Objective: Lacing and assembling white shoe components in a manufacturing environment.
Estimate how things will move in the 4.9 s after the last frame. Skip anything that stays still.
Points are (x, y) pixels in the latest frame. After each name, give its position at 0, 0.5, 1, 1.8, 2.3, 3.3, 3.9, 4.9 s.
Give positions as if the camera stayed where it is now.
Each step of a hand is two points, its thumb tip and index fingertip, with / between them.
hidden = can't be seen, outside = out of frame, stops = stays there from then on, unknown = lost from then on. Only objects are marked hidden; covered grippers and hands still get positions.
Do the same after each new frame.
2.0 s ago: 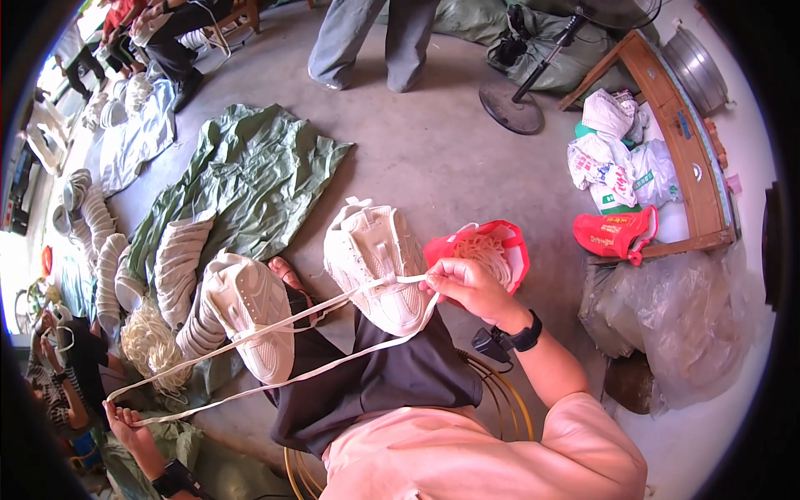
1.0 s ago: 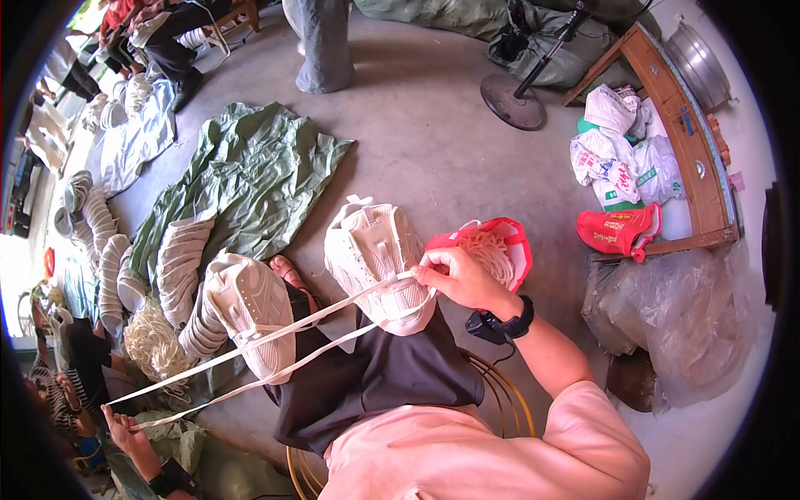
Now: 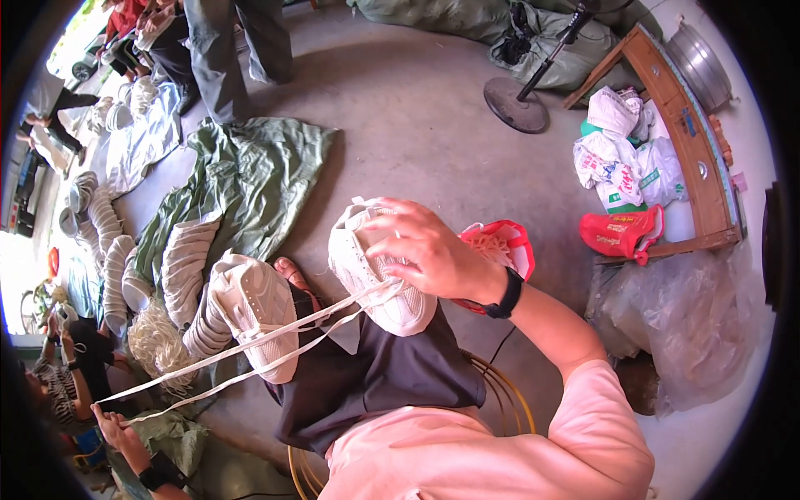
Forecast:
white shoelace: (390, 285) (367, 295) (369, 295) (349, 308) (339, 324) (366, 301) (405, 286) (402, 276)
left hand: (106, 407)/(98, 399) (102, 417)/(93, 410) (105, 421)/(93, 411) (95, 424)/(93, 426) (82, 427)/(83, 426) (89, 411)/(91, 407) (105, 415)/(106, 407) (128, 410)/(123, 412)
right hand: (394, 269)/(380, 254) (380, 288)/(373, 283) (381, 292)/(373, 287) (338, 321)/(329, 315) (337, 335)/(327, 333) (386, 321)/(393, 309) (497, 264)/(483, 267) (551, 233)/(543, 234)

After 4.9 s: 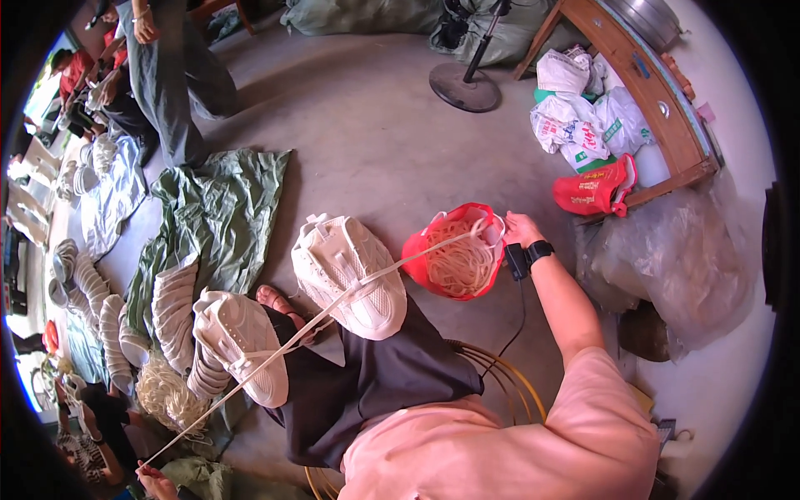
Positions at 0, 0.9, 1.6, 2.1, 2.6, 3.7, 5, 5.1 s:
white shoelace: (360, 285) (365, 279) (405, 309) (484, 360) (550, 440) hidden hidden hidden
left hand: (149, 460)/(145, 463) (144, 457)/(141, 465) (133, 449)/(130, 452) (125, 417)/(122, 414) (79, 425)/(77, 415) unknown
right hand: (513, 207)/(505, 210) (445, 224)/(436, 226) (612, 173)/(605, 171) (689, 184)/(685, 180) (718, 214)/(715, 211) unknown

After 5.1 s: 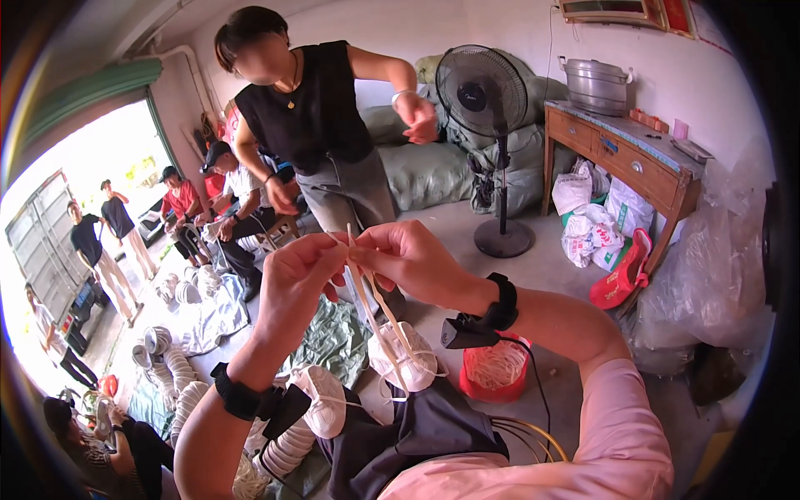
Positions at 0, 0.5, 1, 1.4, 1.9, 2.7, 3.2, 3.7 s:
white shoelace: (388, 335) (385, 337) (369, 331) (337, 341) (338, 354) (355, 332) (348, 331) (354, 324)
left hand: (343, 246)/(355, 238) (341, 252)/(344, 251) (330, 257)/(332, 254) (307, 265)/(310, 261) (312, 278)/(314, 270) (327, 266)/(331, 255) (326, 263)/(330, 255) (334, 260)/(340, 256)
right hand: (354, 252)/(353, 266) (354, 255)/(351, 264) (339, 256)/(339, 265) (318, 263)/(319, 263) (324, 273)/(328, 271) (335, 265)/(333, 261) (332, 275)/(332, 263) (335, 269)/(342, 264)

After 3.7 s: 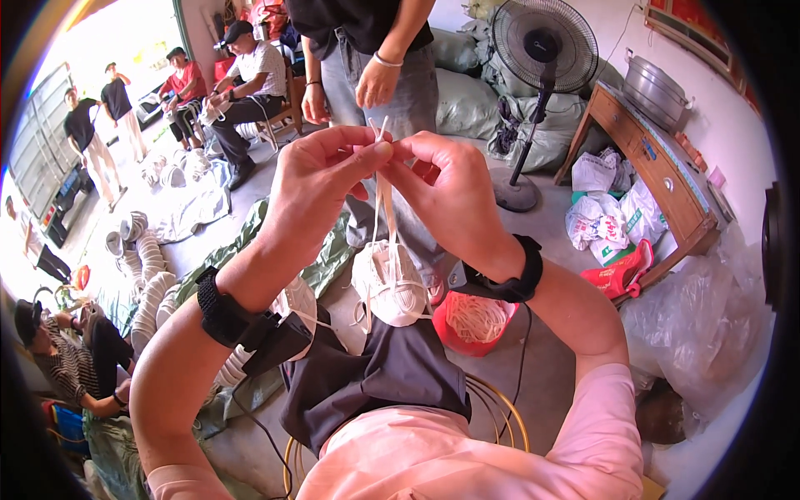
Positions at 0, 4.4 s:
right hand: (382, 157)/(390, 154) (398, 284)/(413, 253)

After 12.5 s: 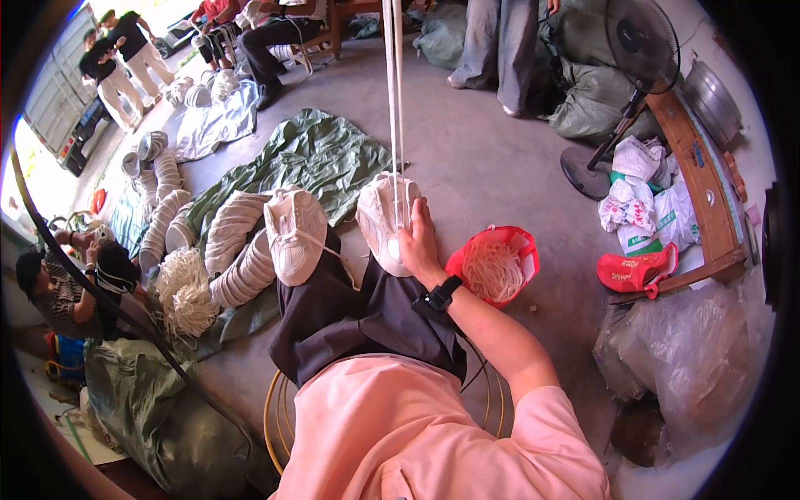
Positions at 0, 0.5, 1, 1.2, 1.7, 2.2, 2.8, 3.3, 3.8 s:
white shoelace: hidden hidden (398, 153) (423, 172) (397, 223) (366, 222) (358, 222) (352, 214) (409, 223)
right hand: (406, 224)/(422, 195) (405, 222)/(426, 195) (429, 226)/(449, 194) (455, 212)/(465, 180) (411, 219)/(399, 212) (379, 224)/(379, 225) (416, 186)/(412, 191) (647, 160)/(642, 148) (690, 203)/(686, 198)

